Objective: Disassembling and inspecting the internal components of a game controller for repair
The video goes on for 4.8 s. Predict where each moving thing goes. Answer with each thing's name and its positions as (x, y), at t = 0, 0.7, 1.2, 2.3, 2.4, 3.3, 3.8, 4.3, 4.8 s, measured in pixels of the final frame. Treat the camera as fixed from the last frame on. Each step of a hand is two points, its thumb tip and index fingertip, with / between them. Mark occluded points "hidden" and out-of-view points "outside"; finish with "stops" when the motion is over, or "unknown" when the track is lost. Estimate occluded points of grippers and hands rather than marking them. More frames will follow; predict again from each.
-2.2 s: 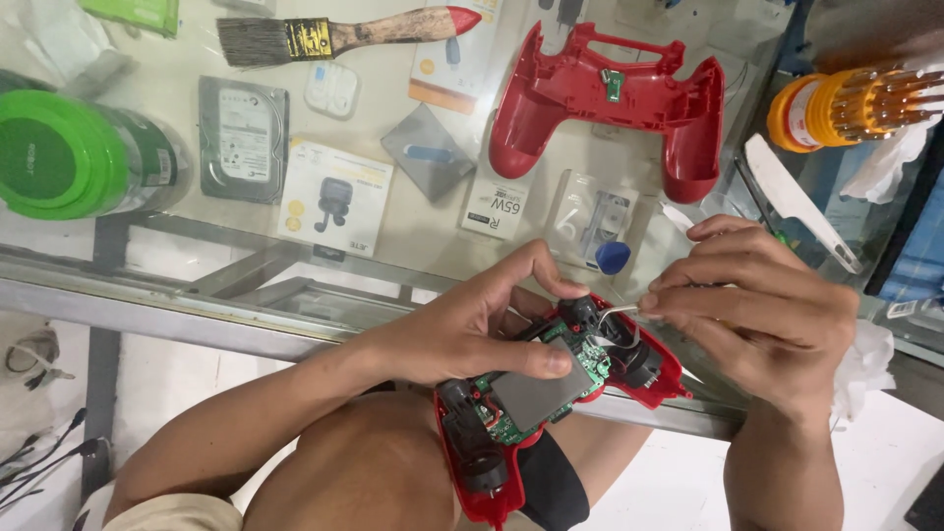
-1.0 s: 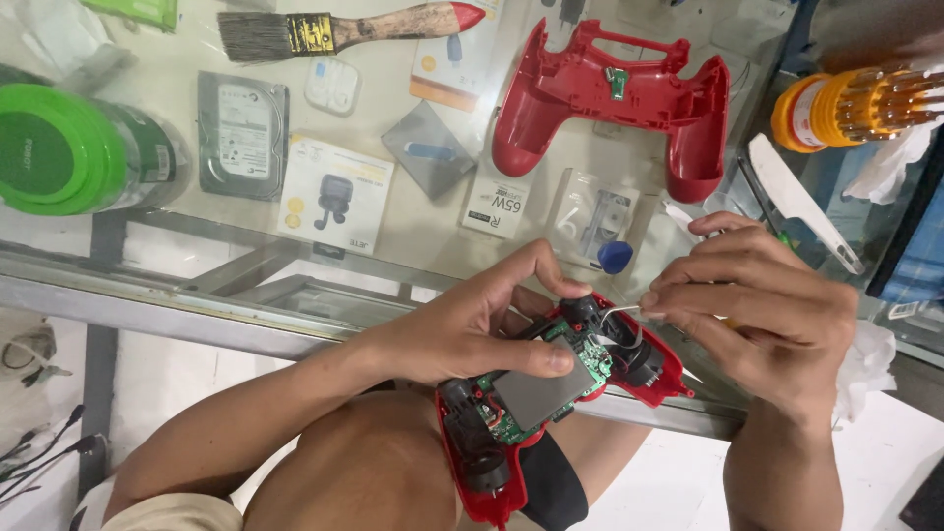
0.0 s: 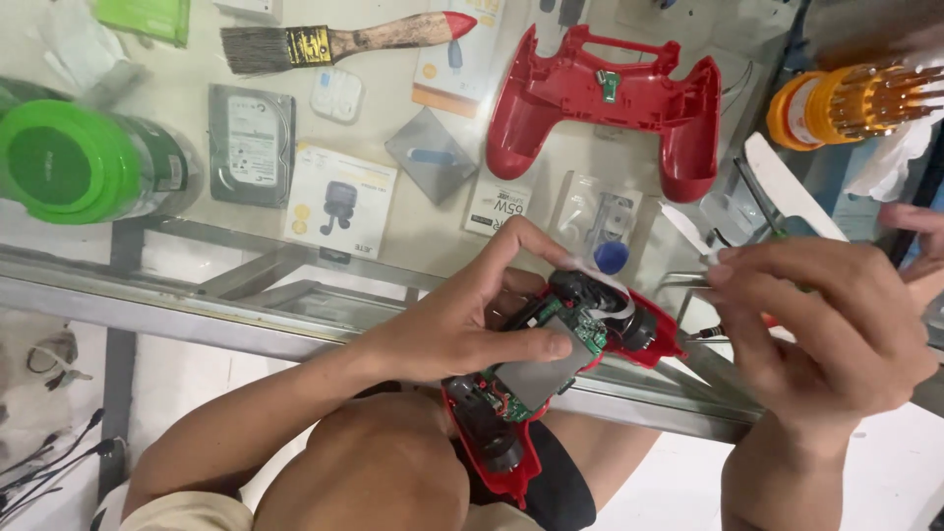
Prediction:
red game controller with exposed circuit board: (540, 369) (554, 303) (558, 273) (570, 268) stops
curved metal tweezers: (705, 279) (715, 333) (685, 295) (669, 285) stops
left hand: (566, 346)/(564, 277) (571, 315)/(592, 253) (565, 289)/(602, 233) (573, 289)/(593, 235) (574, 288)/(592, 234) (571, 289)/(589, 233) (572, 291)/(592, 234) stops
right hand: (729, 276)/(720, 283) (730, 344)/(728, 326) (662, 299)/(665, 276) (642, 281)/(650, 264) (641, 282)/(650, 262) (637, 290)/(646, 265) stops

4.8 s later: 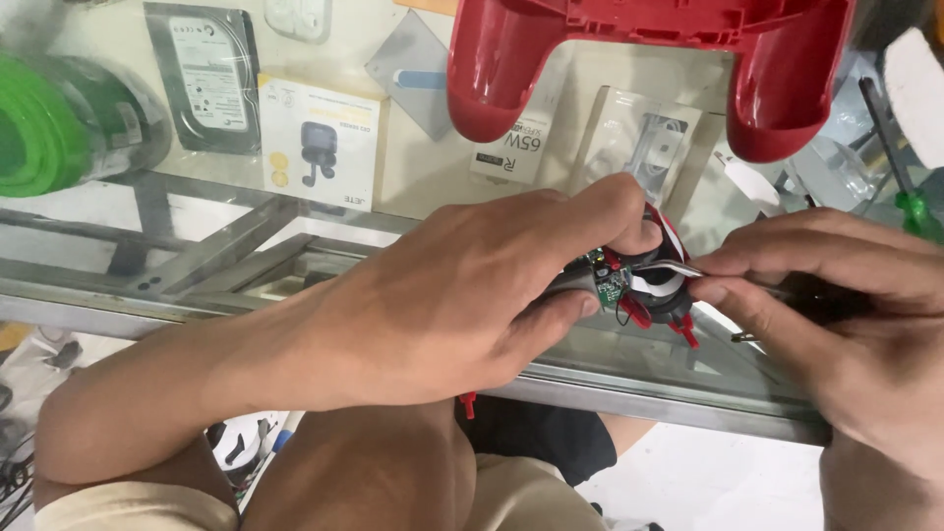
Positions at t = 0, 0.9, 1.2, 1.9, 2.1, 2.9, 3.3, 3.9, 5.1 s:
red game controller with exposed circuit board: (584, 283) (592, 284) (595, 286) (619, 284) (623, 286) (626, 291) (622, 299) stops
curved metal tweezers: (726, 280) (716, 281) (714, 280) (701, 288) (701, 290) (701, 294) (704, 289) (705, 298) (713, 300)
left hand: (590, 312)/(631, 244) (583, 309)/(638, 238) (577, 304)/(638, 248) (574, 308)/(627, 285) (574, 307)/(629, 286) (569, 307)/(639, 301) (580, 311)/(640, 281) (548, 304)/(637, 309) (579, 304)/(642, 298)
right hand: (694, 286)/(705, 258) (699, 289)/(698, 265) (689, 285)/(700, 258) (696, 294)/(701, 279) (692, 289)/(699, 274) (703, 298)/(704, 286) (704, 297)/(696, 271) (706, 308)/(696, 292) (715, 311)/(709, 297)

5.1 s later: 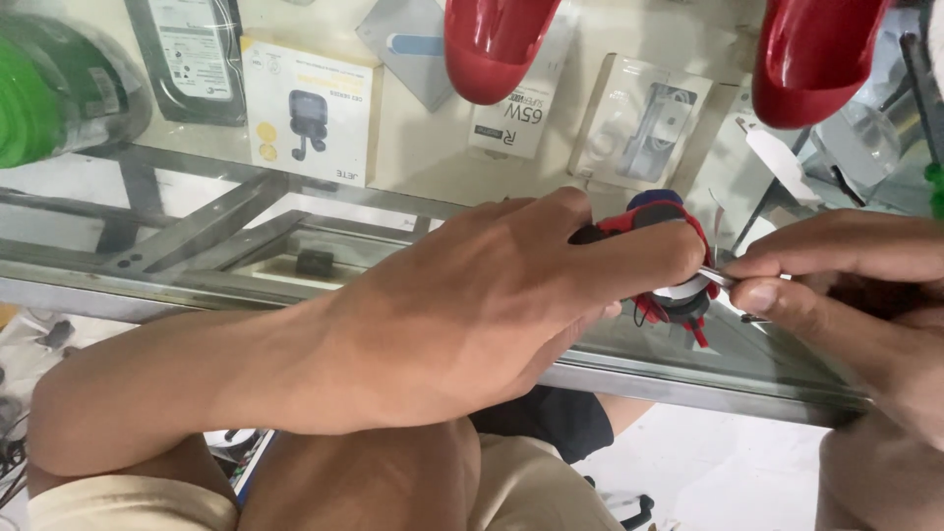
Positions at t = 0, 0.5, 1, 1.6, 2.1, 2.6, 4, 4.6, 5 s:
red game controller with exposed circuit board: (637, 280) (629, 288) (620, 280) (588, 267) (596, 291) (595, 308) (572, 319) (565, 313) (590, 313)
curved metal tweezers: (729, 280) (730, 278) (731, 274) (839, 249) (799, 257) (761, 284) (837, 282) (819, 317) (785, 280)
left hand: (590, 284)/(661, 278) (592, 297)/(669, 257) (597, 305)/(661, 248) (598, 295)/(636, 184) (626, 336)/(634, 228) (632, 350)/(630, 252) (629, 337)/(603, 255) (633, 346)/(584, 244) (619, 356)/(614, 248)
right hand: (730, 292)/(724, 277) (739, 286)/(723, 265) (738, 291)/(735, 265) (831, 263)/(841, 219) (684, 283)/(714, 205) (678, 285)/(682, 239) (756, 286)/(761, 225) (730, 270)/(768, 232) (724, 255)/(712, 241)

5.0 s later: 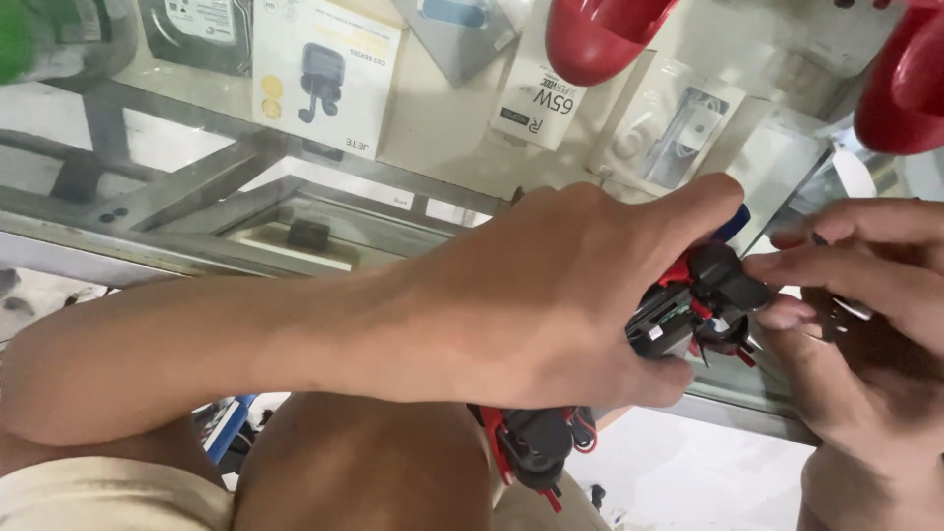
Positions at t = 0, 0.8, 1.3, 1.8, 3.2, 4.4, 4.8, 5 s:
red game controller with exposed circuit board: (649, 332) (648, 335) (649, 344) (666, 366) (639, 293) (648, 293) (643, 276) (654, 274)
curved metal tweezers: (841, 314) (827, 322) (809, 340) (807, 374) (873, 311) (837, 309) (817, 310) (845, 320)
left hand: (676, 379)/(686, 266) (668, 376)/(687, 278) (660, 374)/(709, 274) (655, 375)/(715, 288) (676, 337)/(695, 210) (684, 343)/(682, 227) (688, 344)/(707, 211) (694, 332)/(723, 212)
right hand: (778, 281)/(764, 265) (772, 308)/(753, 277) (765, 340)/(749, 288) (761, 358)/(742, 294) (777, 301)/(906, 210) (693, 353)/(795, 213) (708, 312)/(779, 215) (725, 291)/(827, 222)

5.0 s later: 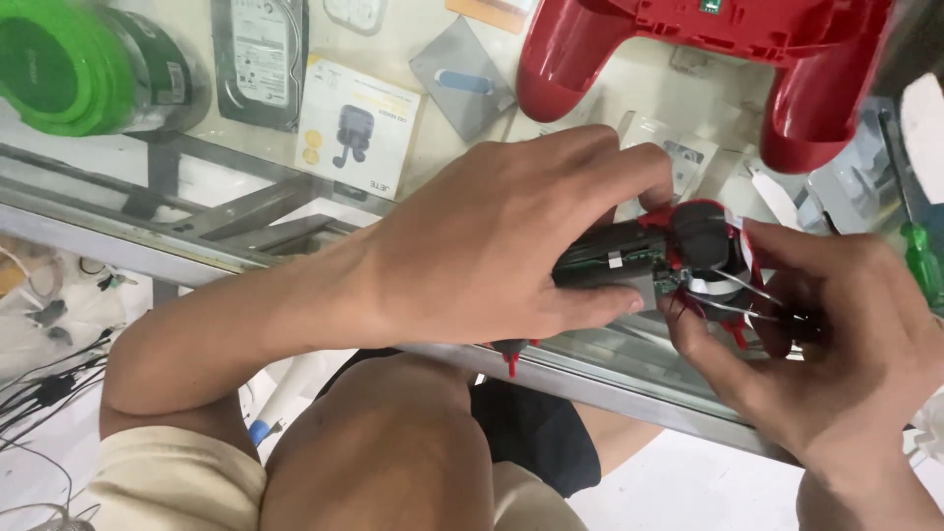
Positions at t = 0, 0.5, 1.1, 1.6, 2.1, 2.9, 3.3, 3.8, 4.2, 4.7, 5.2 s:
red game controller with exposed circuit board: (612, 268) (661, 253) (742, 224) (713, 220) (713, 209) (731, 292) (719, 273) (707, 249) (653, 347) (655, 314) (658, 326)
curved metal tweezers: (774, 308) (836, 299) (906, 273) (856, 286) outside (889, 358) (886, 342) (880, 293) (871, 322) (887, 349) (918, 399)
left hand: (638, 306)/(647, 207) (674, 272)/(666, 156) (703, 299)/(716, 145) (684, 270)/(717, 137) (663, 249)/(688, 131) (682, 326)/(735, 223) (673, 305)/(735, 205) (653, 270)/(694, 159) (612, 372)/(623, 233) (616, 378)/(623, 231) (618, 375)/(626, 213)
right hand: (679, 290)/(750, 228) (718, 291)/(771, 224) (778, 254)/(929, 240) (730, 271)/(891, 251) (729, 369)/outside (715, 322)/(840, 233) (731, 355)/(878, 218) (877, 274)/(879, 192) (854, 307)/(865, 256) (600, 381)/(652, 360) (658, 388)/(680, 332)

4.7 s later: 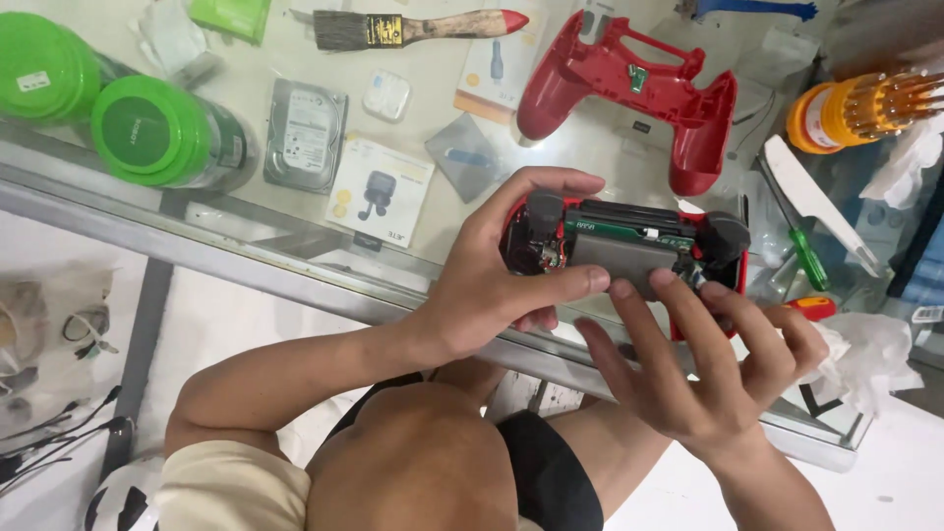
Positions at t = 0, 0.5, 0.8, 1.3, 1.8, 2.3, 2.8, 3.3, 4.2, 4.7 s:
red game controller with exposed circuit board: (622, 251) (625, 258) (626, 255) (634, 250) (646, 242) (694, 256) (768, 223) (732, 234) (745, 239) (755, 248)
left hand: (603, 273)/(598, 195) (604, 269)/(598, 198) (605, 271)/(604, 199) (613, 261)/(609, 202) (629, 242)/(622, 201) (704, 280)/(700, 231) (692, 282)/(703, 191) (685, 279)/(682, 223) (680, 303)/(675, 243) (679, 312)/(682, 263)
right hand: (592, 320)/(625, 297) (630, 301)/(640, 267) (629, 300)/(645, 268) (647, 292)/(661, 264) (659, 267)/(680, 243) (707, 291)/(730, 244) (758, 267)/(769, 269) (721, 271)/(716, 267) (739, 274)/(731, 267) (743, 291)/(738, 279)

